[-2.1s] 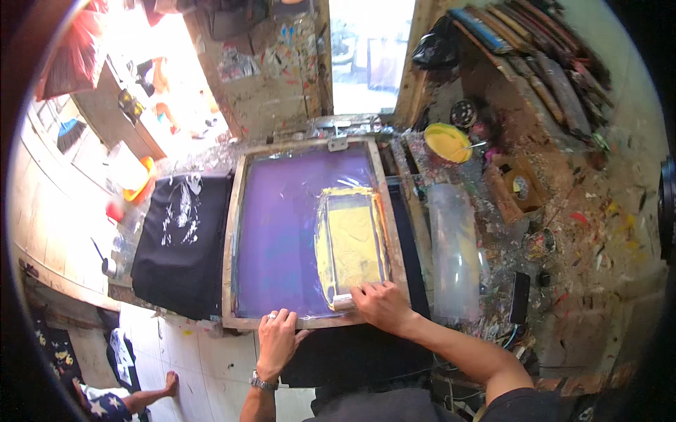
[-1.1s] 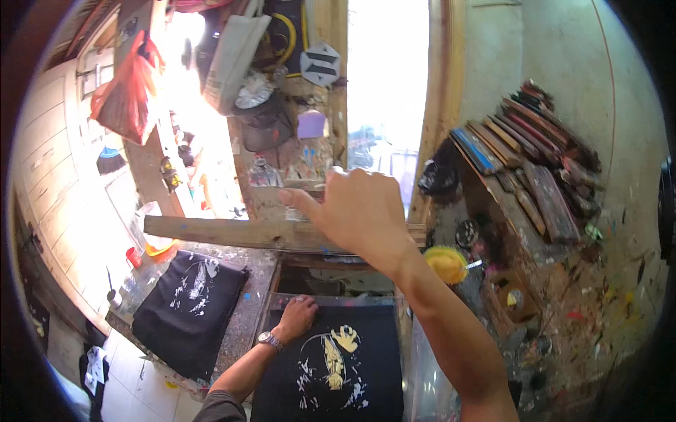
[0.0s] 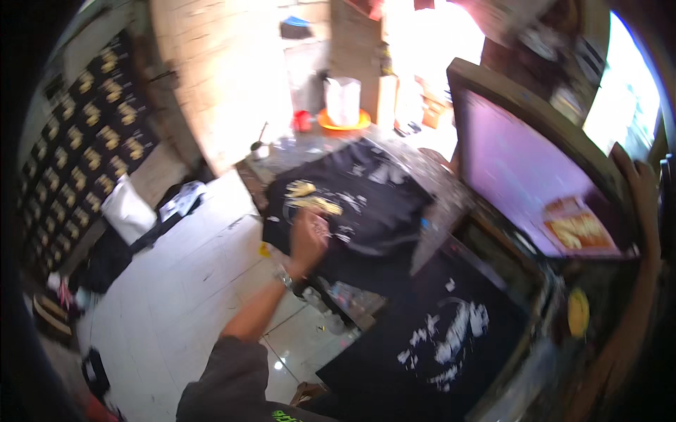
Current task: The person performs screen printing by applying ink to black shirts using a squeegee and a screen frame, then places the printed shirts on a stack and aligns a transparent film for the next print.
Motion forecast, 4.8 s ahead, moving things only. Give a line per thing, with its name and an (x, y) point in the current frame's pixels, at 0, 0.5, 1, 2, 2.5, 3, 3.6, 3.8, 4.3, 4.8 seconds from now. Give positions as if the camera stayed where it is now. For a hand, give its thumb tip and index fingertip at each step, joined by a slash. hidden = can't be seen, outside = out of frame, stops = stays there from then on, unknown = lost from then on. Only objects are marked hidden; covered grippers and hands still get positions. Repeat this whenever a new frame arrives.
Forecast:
wooden screen frame with purple mesh: (531, 179) (535, 198) (539, 184) (531, 183) (529, 183) (527, 183) (461, 282) (435, 286) (428, 286) (423, 286)
small wooden squeegee: hidden hidden hidden hidden hidden hidden (470, 337) (439, 352) (475, 298) (489, 272)
transparent film with yellow print: (528, 385) (501, 366) (470, 345) (471, 344) (470, 343) (498, 364) stops
black printed shirt panel: (343, 222) (317, 227) stops
black printed shirt panel: (428, 353) (428, 353) (440, 347) (441, 346) (437, 344) (399, 401) stops
left hand: (320, 221)/(321, 214) (438, 388)/(454, 375) (417, 362)/(426, 335) (416, 364)/(426, 337) (394, 357)/(409, 326) (398, 354)/(413, 334) (406, 334)/(404, 321) (380, 353)/(383, 351) (377, 360)/(378, 361) (377, 366)/(374, 360)
right hand: (627, 168)/(624, 148) (594, 144)/(602, 164) (590, 124)/(587, 129) (588, 120)/(595, 117) unknown

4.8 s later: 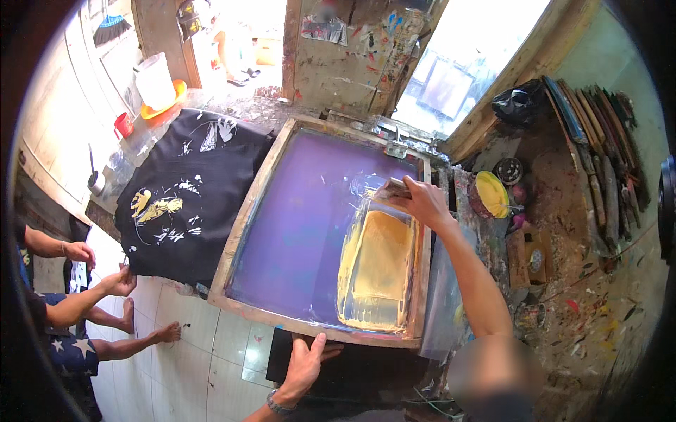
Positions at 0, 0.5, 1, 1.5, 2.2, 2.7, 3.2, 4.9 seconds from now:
wooden screen frame with purple mesh: (327, 232) (326, 233) (327, 231) (332, 232) (337, 227) (339, 234) (364, 231) (394, 73)
small wooden squeegee: (395, 192) (397, 192) (395, 196) (393, 199) (390, 213) (366, 297) (396, 308) hidden
left hand: (321, 335)/(317, 328) (322, 335)/(322, 334) (320, 339)/(317, 345) (307, 340)/(299, 324) (302, 338)/(302, 319) (301, 340)/(295, 320) (316, 313)/(299, 296) (260, 257)/(261, 242)
right hand: (389, 201)/(407, 189) (393, 198)/(411, 187) (391, 204)/(405, 189) (390, 204)/(406, 199) (378, 217)/(396, 211) (376, 298)/(378, 297) (379, 318)/(418, 306) (541, 43)/(548, 65)

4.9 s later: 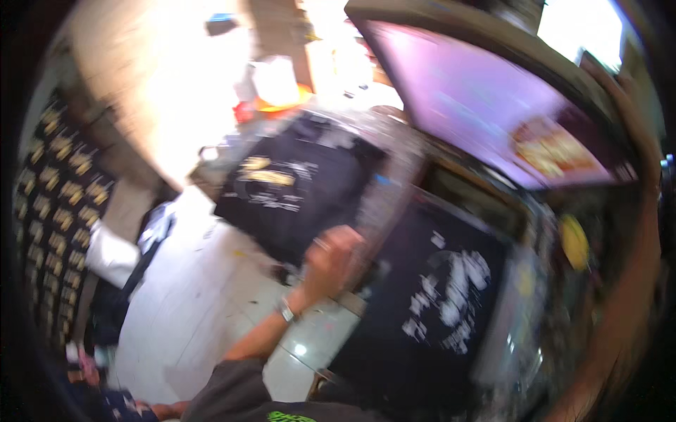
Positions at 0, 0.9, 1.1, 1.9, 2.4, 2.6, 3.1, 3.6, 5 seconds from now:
wooden screen frame with purple mesh: (491, 105) (511, 116) (508, 117) (505, 124) (504, 129) (509, 132) (428, 252) (432, 248) (446, 246)
small wooden squeegee: hidden hidden hidden hidden hidden hidden (442, 312) (470, 252) (445, 328)
transparent film with yellow print: (512, 314) (478, 308) (478, 307) (484, 302) (532, 328) stops
black printed shirt panel: (428, 311) (443, 315) (443, 314) (445, 308) (408, 384) stops
left hand: (352, 254)/(357, 240) (414, 340)/(422, 305) unknown
right hand: (607, 76)/(620, 99) (564, 35)/(574, 38) (567, 35)/(579, 41) unknown

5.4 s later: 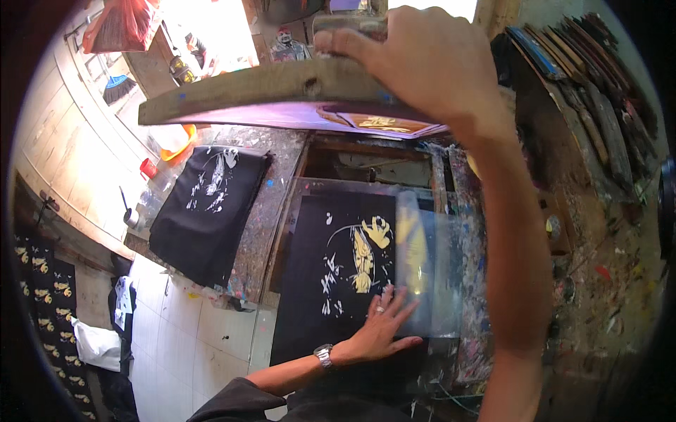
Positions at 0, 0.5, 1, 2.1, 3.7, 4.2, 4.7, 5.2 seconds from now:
wooden screen frame with purple mesh: (322, 108) (333, 77) (326, 75) (336, 83) hidden hidden hidden (323, 209)
small wooden squeegee: (359, 28) hidden hidden hidden hidden hidden hidden (365, 253)
transparent film with yellow print: (426, 264) (483, 268) (483, 268) (396, 270) hidden hidden (448, 270) (448, 270)
black printed shirt panel: (346, 287) (363, 282) (261, 246) (226, 216) (226, 216) hidden hidden hidden
black printed shirt panel: hidden hidden (354, 268) (362, 285) hidden hidden (360, 309) (360, 309)
left hand: (413, 332)/(415, 300) (320, 192)/(319, 187) (173, 202)/(170, 204) (358, 315)/(352, 280) unknown
right hand: (331, 52)/(405, 54) outside/(420, 8) (380, 3)/(432, 18) outside unknown

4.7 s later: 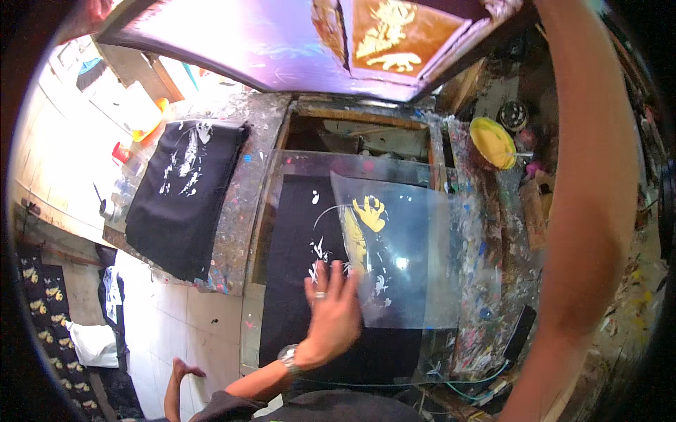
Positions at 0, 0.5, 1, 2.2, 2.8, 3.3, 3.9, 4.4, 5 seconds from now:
wooden screen frame with purple mesh: hidden (298, 198) (314, 207) (321, 209) (281, 191) (292, 36) (329, 3) (289, 7) (317, 14)
small wooden squeegee: hidden (354, 255) (348, 224) (347, 300) (352, 198) hidden hidden hidden hidden
transparent film with yellow print: (399, 251) (399, 251) (399, 251) (399, 251) (399, 251) (399, 251) (399, 251) (399, 251) (378, 254)
black printed shirt panel: (346, 276) (346, 276) (346, 276) (346, 276) (346, 276) (340, 275) (252, 222) (164, 234) (164, 234)
left hand: (355, 303)/(356, 274) (262, 277)/(251, 248) (298, 315)/(286, 304) (292, 322)/(284, 306) (327, 288)/(299, 256) (295, 179)/(291, 162) (149, 189)/(147, 190) (200, 260)/(191, 250) (309, 259)/(290, 236)

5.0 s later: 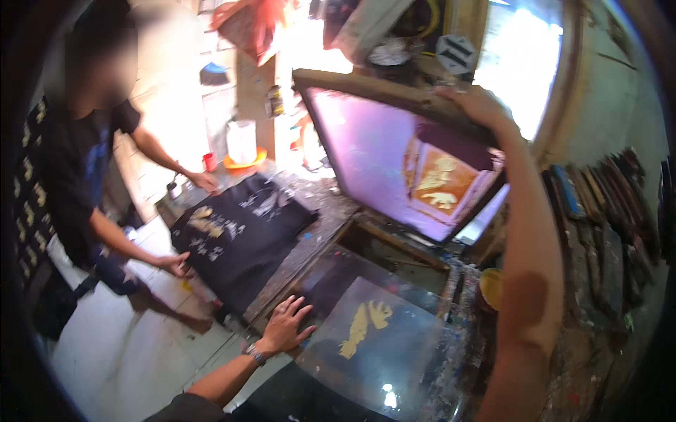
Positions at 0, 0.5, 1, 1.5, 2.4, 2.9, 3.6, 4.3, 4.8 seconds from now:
wooden screen frame with purple mesh: (401, 160) (399, 156) (406, 153) (420, 150) (389, 164) (385, 165) (398, 168) (394, 167) (395, 172)
transparent film with yellow print: (372, 346) (367, 347) (375, 347) (375, 347) (375, 347) (391, 353) (383, 351) (378, 348) (376, 347)
black printed shirt panel: (275, 195) (275, 195) (245, 238) (249, 237) (311, 258) (308, 306) (350, 332) (339, 344) (338, 346)
left hand: (316, 329)/(311, 306) (317, 329)/(311, 309) (307, 224)/(299, 215) (282, 200)/(285, 201) (309, 302)/(327, 279) (315, 381)/(325, 371) (347, 350)/(361, 328) (324, 383)/(338, 357) (308, 377)/(318, 344)
right hand: (443, 95)/(458, 102) (463, 87)/(457, 98) (488, 102)/(479, 104) (499, 106)/(486, 102) (451, 91)/(483, 114) (433, 96)/(465, 112) (432, 99)/(463, 106) (433, 89)/(462, 87) unknown

